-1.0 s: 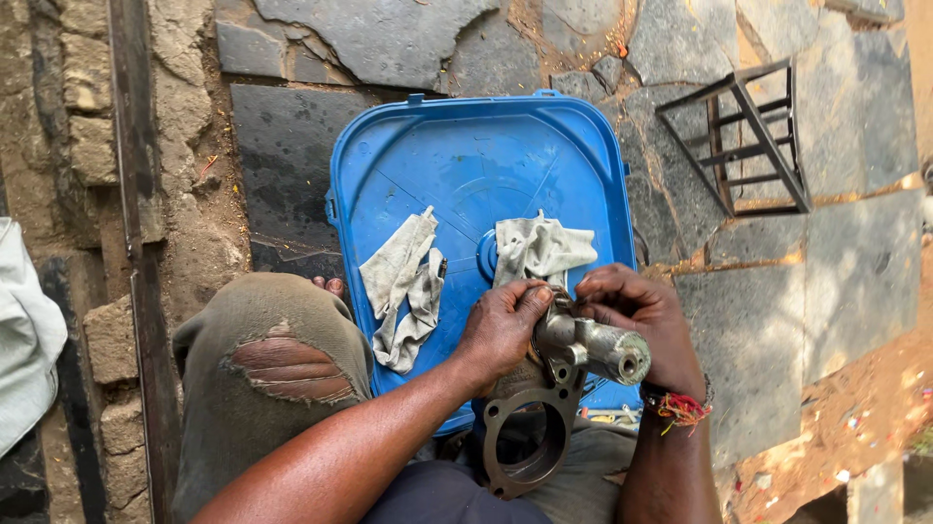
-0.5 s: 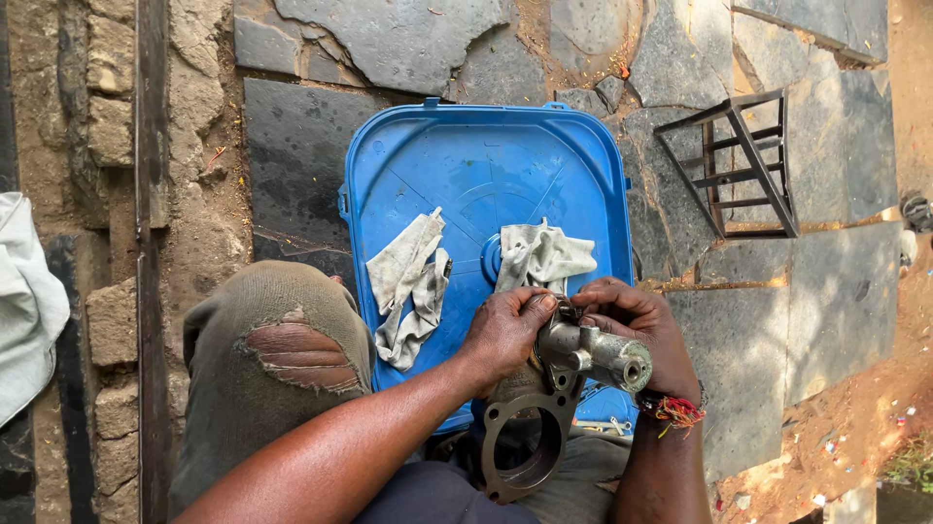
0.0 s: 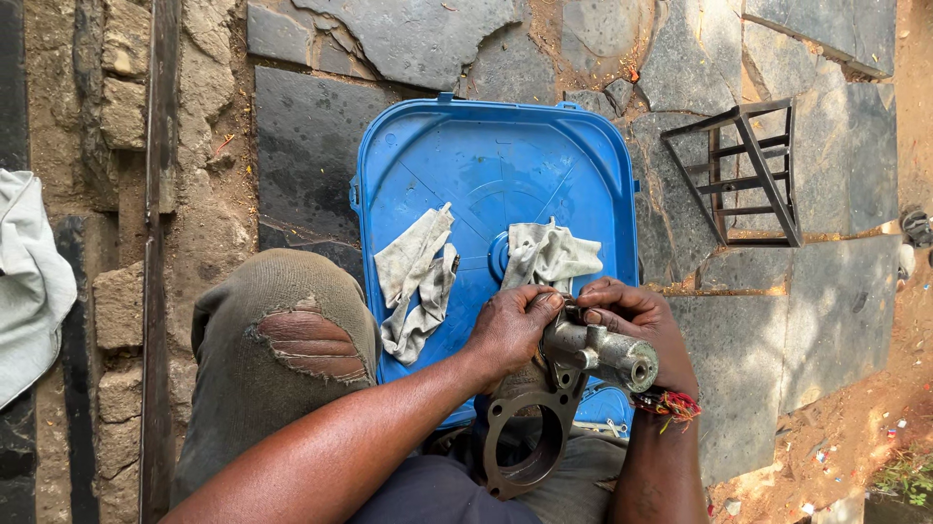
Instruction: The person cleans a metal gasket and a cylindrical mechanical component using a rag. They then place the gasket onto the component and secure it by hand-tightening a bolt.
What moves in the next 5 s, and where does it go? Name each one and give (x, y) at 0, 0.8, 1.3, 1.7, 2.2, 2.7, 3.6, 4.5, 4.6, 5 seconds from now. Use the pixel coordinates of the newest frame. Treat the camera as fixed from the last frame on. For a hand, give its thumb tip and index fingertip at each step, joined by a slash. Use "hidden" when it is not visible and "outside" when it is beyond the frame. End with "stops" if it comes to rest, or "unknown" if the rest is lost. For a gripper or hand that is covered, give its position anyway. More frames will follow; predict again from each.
right hand: (585, 318)/(582, 303) (592, 310)/(585, 297) (590, 311)/(589, 298) (601, 302)/(587, 299) (590, 313)/(582, 297) stops

